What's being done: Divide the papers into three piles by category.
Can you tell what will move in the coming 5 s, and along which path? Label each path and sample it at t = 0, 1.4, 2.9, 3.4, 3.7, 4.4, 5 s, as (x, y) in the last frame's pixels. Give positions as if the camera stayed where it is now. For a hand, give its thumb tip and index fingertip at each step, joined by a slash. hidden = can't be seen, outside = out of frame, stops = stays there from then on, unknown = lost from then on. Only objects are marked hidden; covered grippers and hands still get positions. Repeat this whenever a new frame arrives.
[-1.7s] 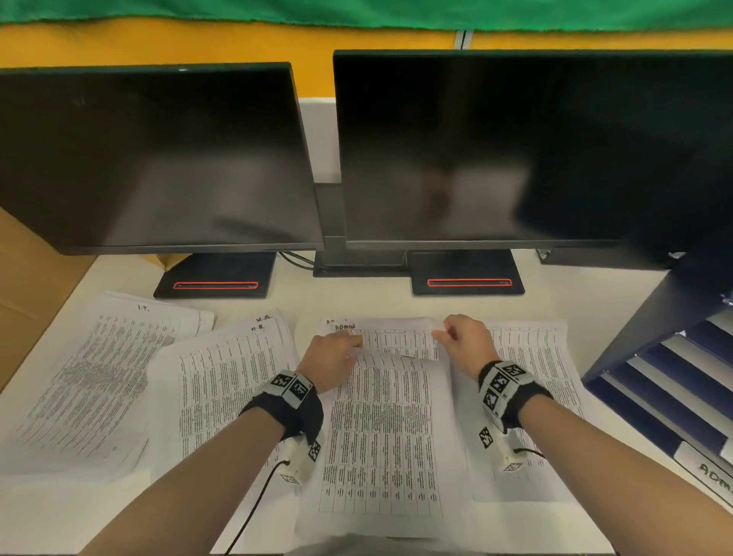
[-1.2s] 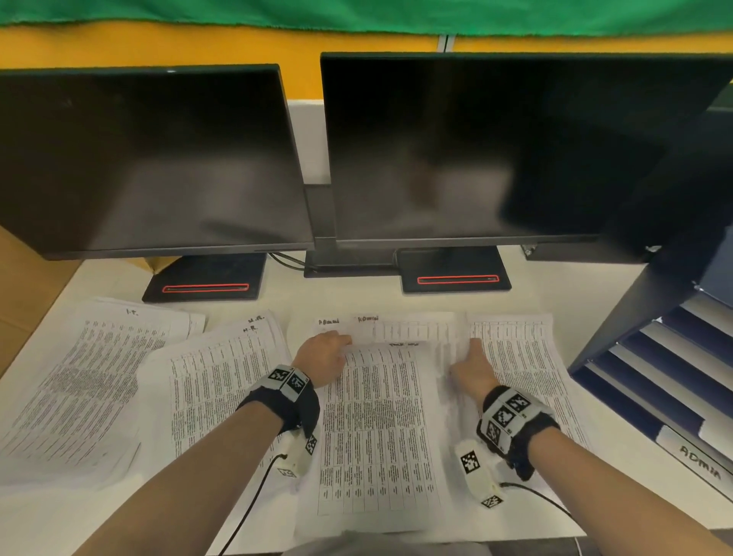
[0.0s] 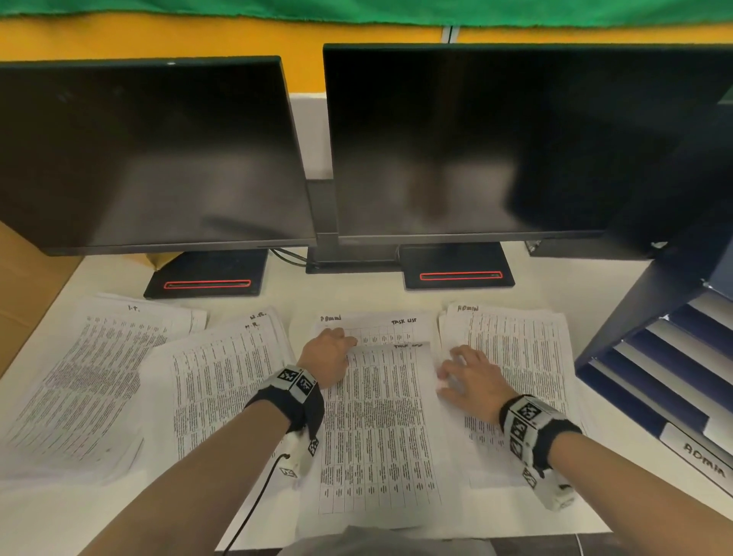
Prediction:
paper stack marked Task List: (376, 430) (377, 415) (373, 433) (371, 426) (371, 423) (370, 421) (376, 413)
printed sheet marked Admin: hidden hidden (437, 361) (502, 396) (502, 395) (510, 401) (512, 408)
left hand: (341, 353)/(352, 342) (355, 343)/(358, 345) (339, 356)/(354, 356) (339, 357)/(354, 354) (338, 357)/(352, 353) (342, 356)/(354, 350) (357, 353)/(365, 338)
right hand: (440, 390)/(442, 381) (420, 330)/(422, 354) (494, 329)/(489, 321) (552, 343)/(570, 322) (437, 361)/(446, 336) (446, 329)/(447, 310) (402, 339)/(410, 344)

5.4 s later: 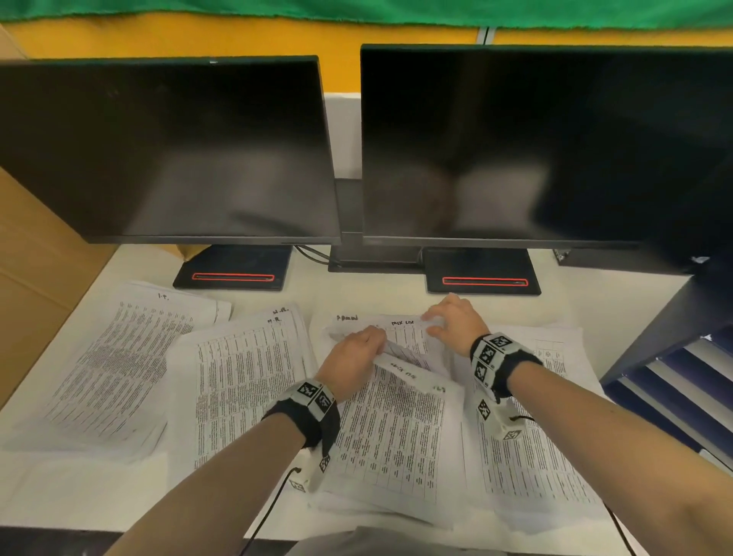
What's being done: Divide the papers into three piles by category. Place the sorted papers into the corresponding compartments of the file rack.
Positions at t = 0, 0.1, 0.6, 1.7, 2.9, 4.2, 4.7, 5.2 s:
paper stack marked Task List: (395, 433) (394, 430) (395, 423) (390, 431) (386, 429) (387, 428) (385, 432) (405, 393)
printed sheet marked Admin: (366, 323) (366, 323) (366, 323) (407, 339) (539, 396) (548, 424) stops
left hand: (372, 357)/(377, 355) (368, 351)/(377, 351) (379, 347)/(390, 330) (369, 349)/(380, 349) (371, 350)/(379, 351) (373, 347)/(378, 349) (370, 355)/(377, 351) (380, 316)/(394, 295)
right hand: (430, 325)/(425, 316) (427, 321)/(428, 320) (431, 304)/(423, 330) (426, 360)/(434, 340) (456, 375)/(451, 364) (463, 346)/(458, 332) (423, 362)/(429, 364) (443, 330)/(447, 326)

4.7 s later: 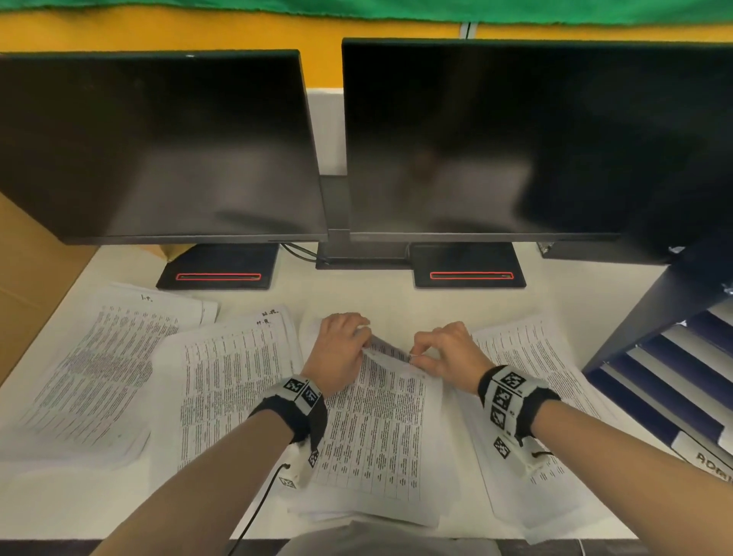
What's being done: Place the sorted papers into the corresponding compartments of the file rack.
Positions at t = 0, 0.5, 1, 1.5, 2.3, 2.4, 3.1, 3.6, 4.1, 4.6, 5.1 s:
paper stack marked Task List: (376, 426) (394, 388) (404, 313) (405, 275) (389, 267) (392, 267) (386, 271) (394, 265) (409, 259) (623, 404) outside
left hand: (359, 351)/(366, 346) (368, 311)/(381, 291) (350, 272)/(345, 263) (355, 266)/(348, 240) (341, 230)/(327, 223) (348, 227)/(329, 219) (305, 197)/(327, 215) (354, 208)/(328, 193) (354, 257)/(360, 246) (549, 344)/(572, 337) (682, 419)/(684, 404)
right hand: (412, 356)/(417, 358) (430, 324)/(434, 320) (456, 304)/(451, 289) (444, 241)/(445, 232) (443, 241)/(444, 205) (450, 233)/(444, 221) (444, 245)/(447, 221) (454, 235)/(450, 231) (458, 286)/(454, 261) (683, 441)/(689, 415) outside

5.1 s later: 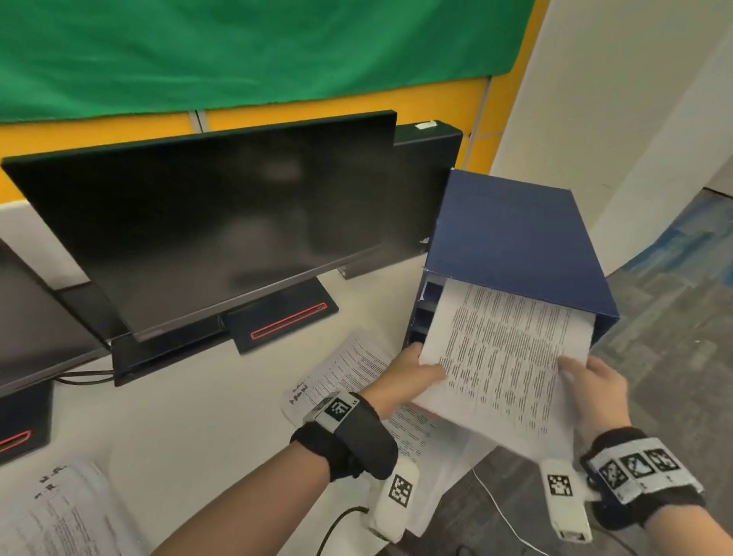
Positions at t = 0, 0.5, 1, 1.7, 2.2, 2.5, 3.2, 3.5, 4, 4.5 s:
paper stack marked Task List: (504, 361) (499, 322) hidden hidden hidden hidden hidden hidden hidden hidden
paper stack marked Admin: (389, 418) (389, 418) (389, 418) (318, 377) (275, 333) (272, 341) (262, 344) (265, 346) (276, 328) (344, 373)
left hand: (441, 367)/(442, 355) (441, 318)/(439, 310) (311, 385)/(298, 366) (260, 325)/(253, 314) (239, 321)/(229, 306) (221, 327)/(216, 321) (197, 275)/(200, 284) (184, 280)/(190, 277) (240, 317)/(214, 303) (295, 351)/(295, 340)
right hand: (561, 358)/(553, 357) (508, 357)/(503, 356) (485, 300)/(480, 291) (361, 352)/(356, 342) (303, 323)/(310, 312) (307, 316)/(316, 306) (298, 334)/(303, 320) (306, 328)/(304, 312) (321, 328)/(323, 319) (391, 363)/(385, 346)

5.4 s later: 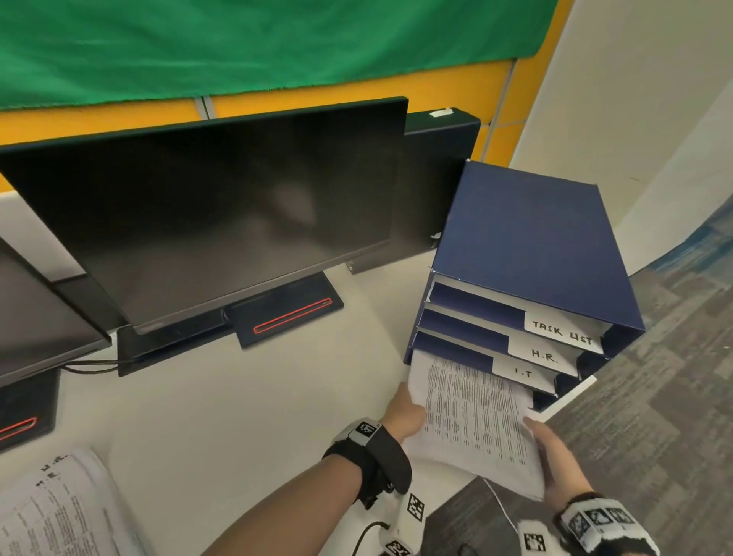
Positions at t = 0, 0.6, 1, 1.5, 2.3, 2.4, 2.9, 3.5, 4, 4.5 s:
paper stack marked Admin: (475, 415) (476, 376) hidden hidden hidden hidden hidden hidden hidden hidden
paper stack marked H.R.: (63, 516) (63, 516) (63, 516) outside (191, 473) (204, 464) (187, 393) (173, 352) (175, 359) (183, 363)
left hand: (424, 412)/(428, 397) (389, 379)/(388, 373) (282, 404)/(291, 395) (51, 522)/outside (136, 463)/(110, 477) (142, 454)/(119, 467) (142, 384)/(126, 387) (143, 339)/(114, 328) (138, 339)/(147, 332) (156, 360)/(157, 356)
right hand: (518, 421)/(508, 431) (473, 382)/(475, 383) (402, 384)/(393, 378) (211, 442)/(213, 447) (257, 411)/(260, 412) (261, 412)/(275, 398) (256, 360)/(246, 343) (254, 286)/(260, 256) (249, 295)/(250, 272) (259, 306)/(250, 305)

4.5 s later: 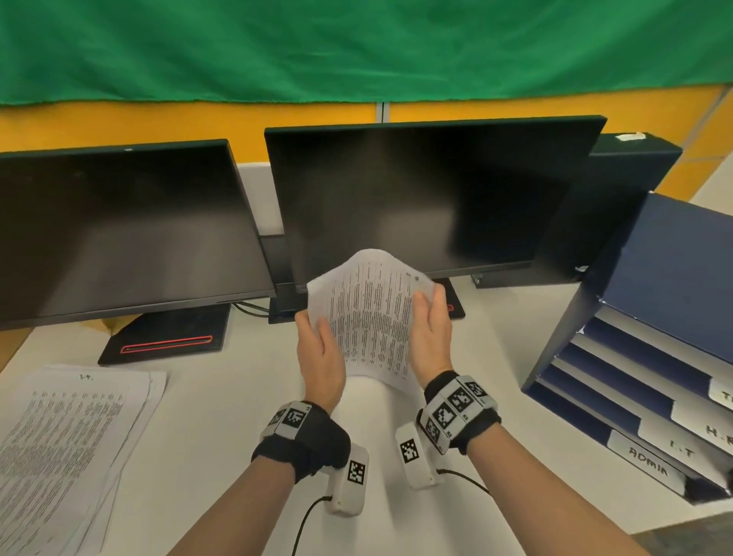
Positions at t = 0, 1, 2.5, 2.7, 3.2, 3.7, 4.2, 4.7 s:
paper stack marked H.R.: (369, 321) (684, 470) hidden hidden hidden hidden hidden hidden
paper stack marked I.T.: (57, 459) (57, 459) (57, 459) (16, 471) (214, 421) (279, 415) (306, 372) (306, 317)
left hand: (321, 316)/(322, 312) (566, 447)/(568, 433) (194, 405)/(166, 388) (149, 435)/(97, 449) (295, 392)/(273, 398) (234, 406)/(207, 418) (265, 364)/(261, 357) (283, 317)/(268, 299)
right hand: (416, 292)/(407, 290) (725, 481)/(712, 473) (358, 400)/(345, 404) (325, 405)/(314, 410) (328, 381)/(321, 385) (334, 386)/(333, 395) (356, 390)/(355, 378) (359, 301)/(365, 290)

